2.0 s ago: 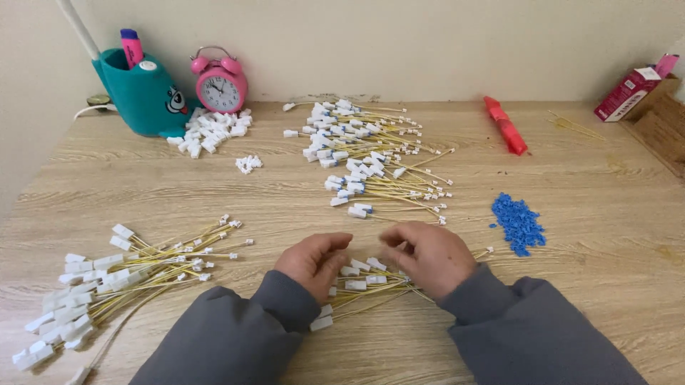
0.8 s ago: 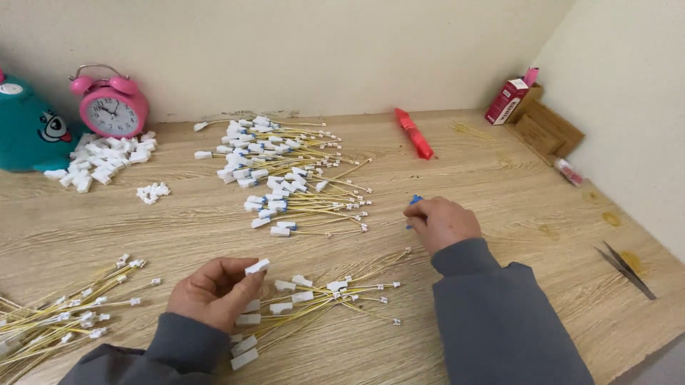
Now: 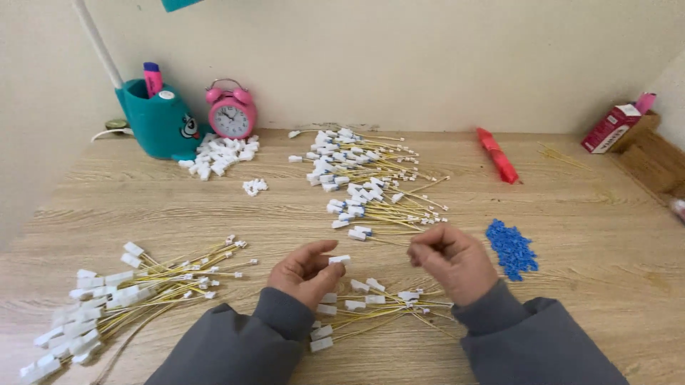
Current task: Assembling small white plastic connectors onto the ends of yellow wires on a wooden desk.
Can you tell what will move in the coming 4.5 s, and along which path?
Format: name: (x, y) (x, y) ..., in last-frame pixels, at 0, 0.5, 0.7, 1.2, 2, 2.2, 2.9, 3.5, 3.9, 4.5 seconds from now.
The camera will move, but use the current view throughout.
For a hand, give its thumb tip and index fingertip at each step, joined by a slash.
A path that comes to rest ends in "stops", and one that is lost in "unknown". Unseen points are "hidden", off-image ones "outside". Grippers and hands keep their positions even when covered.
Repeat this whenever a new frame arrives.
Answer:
yellow wire with white connector: (339, 259) (341, 260) (349, 264) (353, 267) (346, 261) (345, 261) (325, 243) (359, 279) (367, 243) (318, 231)
small blue plastic clip: hidden hidden (374, 260) (365, 264) (355, 258) (354, 259) (333, 243) hidden hidden hidden
left hand: (338, 271)/(330, 240) (336, 269)/(339, 251) (346, 278)/(345, 255) (347, 282)/(347, 261) (336, 272)/(340, 255) (336, 270)/(339, 256) (328, 249)/(324, 234) (348, 278)/(353, 261) (342, 276)/(349, 256) (317, 251)/(324, 247)
right hand: (416, 251)/(414, 245) (383, 266)/(376, 259) (380, 269)/(372, 248) (375, 272)/(366, 257) (368, 278)/(360, 253) (366, 279)/(359, 253) (389, 268)/(385, 256) (390, 294)/(394, 293) (401, 264)/(401, 267) (394, 259)/(402, 248)

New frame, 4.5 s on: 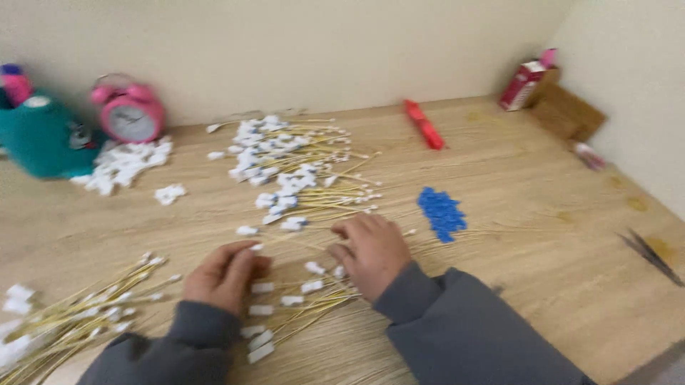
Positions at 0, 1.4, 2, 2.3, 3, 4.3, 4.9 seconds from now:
small blue plastic clip: hidden hidden hidden (375, 223) (276, 248) (269, 250) (257, 233)
left hand: (249, 253)/(258, 247) (251, 255)/(261, 250) (263, 261)/(266, 249) (267, 259)/(266, 246) (262, 262)/(266, 240) (261, 261)/(269, 249) (248, 244)/(248, 230)
right hand: (328, 246)/(337, 233) (424, 224)/(427, 220) (406, 219)/(407, 207) (379, 231)/(376, 217) (288, 257)/(288, 238) (286, 268)/(278, 246) (331, 296)/(335, 275)

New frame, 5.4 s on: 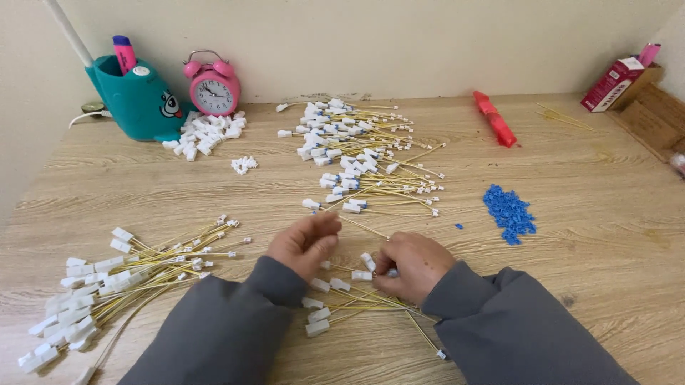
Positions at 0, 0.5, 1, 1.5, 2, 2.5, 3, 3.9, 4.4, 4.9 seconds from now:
yellow wire with white connector: (362, 276) (359, 255) (335, 241) (329, 229) (345, 233) (354, 242) (356, 245) (349, 240) (337, 229) (333, 214)
yellow wire with white connector: hidden hidden (387, 280) (387, 280) (387, 280) (387, 280) (387, 280) (387, 280) (387, 280) (374, 276)
small blue plastic clip: (458, 226) (458, 226) hidden hidden hidden (376, 238) (367, 238) (356, 236) (344, 227) hidden
left hand: (337, 240)/(334, 212) (351, 259)/(356, 239) (325, 239)/(330, 237) (328, 237)/(328, 225) (334, 245)/(340, 225) (350, 256)/(352, 238) (354, 262)/(353, 243) (344, 250)/(346, 235) (335, 236)/(333, 225) (343, 243)/(341, 218)
right hand: (377, 282)/(386, 275) (368, 269)/(371, 264) (449, 220)/(454, 215) (446, 206)/(447, 204) (383, 245)/(381, 243) (382, 247)/(376, 230) (372, 246)/(370, 238) (369, 251)/(359, 233) (404, 263)/(400, 246) (388, 280)/(388, 267)

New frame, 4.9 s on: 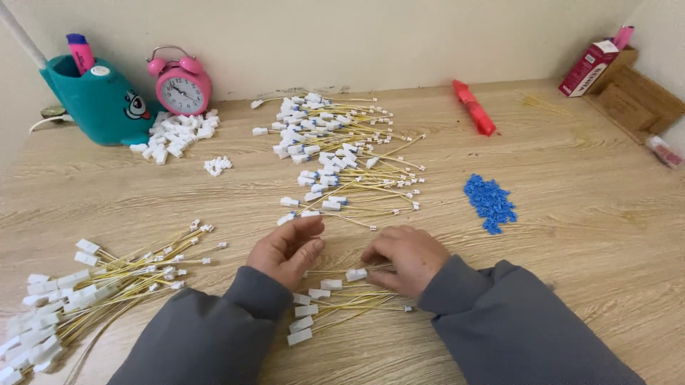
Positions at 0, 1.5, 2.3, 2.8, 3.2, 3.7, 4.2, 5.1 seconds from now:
yellow wire with white connector: (356, 275) (321, 242) (328, 235) (335, 239) (329, 237) (325, 232) (294, 224) (298, 228)
yellow wire with white connector: hidden hidden hidden hidden hidden (311, 286) (314, 274) (319, 246)
small blue plastic clip: hidden hidden (350, 234) (345, 233) (337, 234) (330, 230) hidden hidden
left hand: (323, 243)/(320, 216) (312, 243)/(317, 236) (321, 249)/(323, 229) (329, 253)/(331, 235) (320, 248)/(325, 231) (321, 237)/(323, 225) (309, 230)/(303, 210) (314, 251)/(320, 242)
right hand: (371, 277)/(370, 265) (464, 204)/(463, 201) (353, 244)/(353, 222) (346, 242)/(347, 230) (345, 244)/(338, 228) (340, 244)/(332, 226) (361, 268)/(372, 263) (493, 208)/(471, 191)

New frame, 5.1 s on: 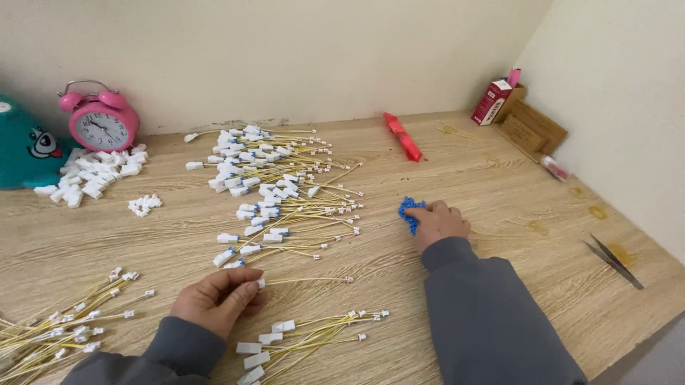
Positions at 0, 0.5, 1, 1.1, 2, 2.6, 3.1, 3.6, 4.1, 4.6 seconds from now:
yellow wire with white connector: (258, 282) (260, 283) (263, 283) (262, 281) (270, 278) (268, 277) (266, 276) (257, 272) (248, 269) (248, 269)
yellow wire with white connector: (283, 326) (283, 326) (283, 326) (283, 326) (283, 326) (283, 326) (283, 326) (282, 322) (279, 301) (275, 296)
left hand: (253, 288)/(260, 278) (253, 287)/(260, 279) (259, 282)/(264, 278) (255, 277)/(262, 276) (266, 290)/(267, 273) (260, 288)/(265, 272) (260, 287)/(262, 272) (252, 275)/(249, 251) (274, 306)/(274, 281) (272, 304)/(270, 292)
right hand: (424, 228)/(404, 214) (398, 215)/(396, 215) (390, 212)/(390, 213) (374, 217)/(373, 216) (284, 281)/(280, 269) (281, 284)/(273, 267) (281, 291)/(272, 270) (298, 323)/(298, 315) (357, 236)/(357, 233) (390, 210)/(399, 214)

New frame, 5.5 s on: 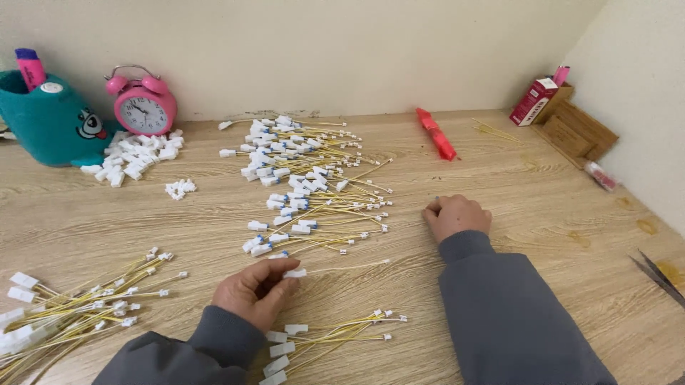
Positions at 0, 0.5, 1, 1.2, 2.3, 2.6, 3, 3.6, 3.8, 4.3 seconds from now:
yellow wire with white connector: (295, 274) (294, 262) (298, 270) (303, 265) (285, 254) hidden hidden hidden hidden hidden
yellow wire with white connector: (296, 329) (296, 329) (296, 329) (296, 329) (296, 329) (298, 324) (294, 275) stops
small blue plastic clip: hidden hidden hidden (310, 257) (294, 250) hidden hidden hidden hidden hidden
left hand: (296, 282)/(296, 266) (288, 274)/(288, 258) (303, 284)/(299, 265) (300, 280)/(300, 261) (284, 265)/(284, 246) (291, 273)/(289, 246) (292, 279)/(297, 267) stops
right hand: (427, 209)/(430, 217) (319, 265)/(316, 260) (313, 265)/(311, 256) (320, 260)/(310, 253) (312, 304)/(304, 275) (314, 317)/(324, 314) (352, 245)/(352, 245) (431, 216)/(427, 218) (436, 211)/(429, 212) (417, 217)/(420, 220)

